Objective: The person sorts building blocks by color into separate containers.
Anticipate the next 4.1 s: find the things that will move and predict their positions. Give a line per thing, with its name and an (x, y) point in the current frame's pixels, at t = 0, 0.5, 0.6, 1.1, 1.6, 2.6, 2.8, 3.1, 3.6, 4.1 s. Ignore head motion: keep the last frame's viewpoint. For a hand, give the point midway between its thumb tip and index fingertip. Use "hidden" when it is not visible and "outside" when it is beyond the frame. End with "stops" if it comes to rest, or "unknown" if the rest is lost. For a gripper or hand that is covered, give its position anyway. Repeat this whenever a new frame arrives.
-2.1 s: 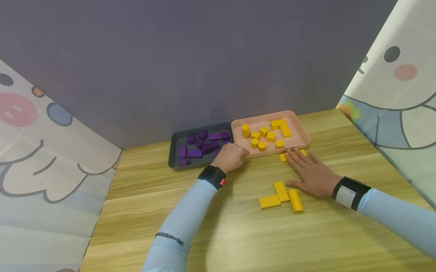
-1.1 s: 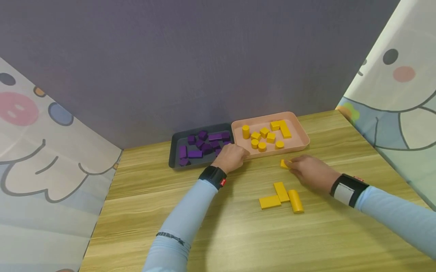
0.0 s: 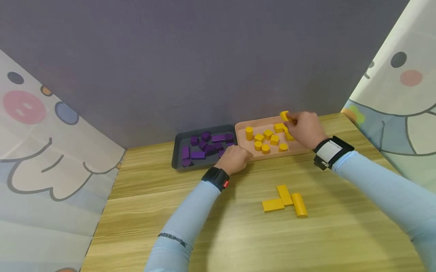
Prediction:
long yellow bar block: (285, 117) (281, 128) (280, 129) (279, 131) (279, 134) (283, 140) stops
flat yellow rectangular block: (273, 205) (273, 205) (273, 205) (273, 205) (273, 205) (273, 205) (273, 205) (270, 205) (267, 206) (264, 208)
right hand: (289, 118) (285, 132) (284, 133) (283, 134) (283, 134) (272, 155) (267, 178) (265, 207) (266, 213) (263, 213)

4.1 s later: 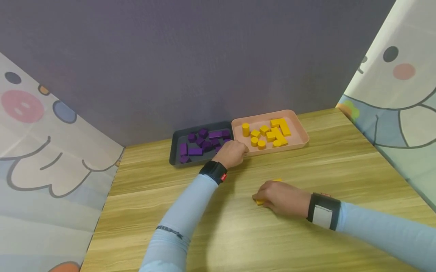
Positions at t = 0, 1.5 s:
flat yellow rectangular block: (260, 202) (289, 118)
right hand: (259, 207) (290, 117)

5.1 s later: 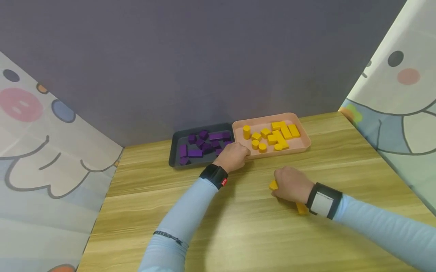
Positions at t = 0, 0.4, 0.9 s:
flat yellow rectangular block: (274, 185) (272, 177) (272, 140)
right hand: (277, 195) (273, 185) (274, 146)

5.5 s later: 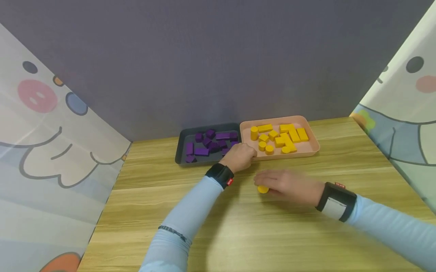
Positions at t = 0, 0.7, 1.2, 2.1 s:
long yellow cylinder block: (263, 188) (287, 137) (307, 129) (306, 139)
right hand: (261, 193) (286, 138) (307, 129) (307, 136)

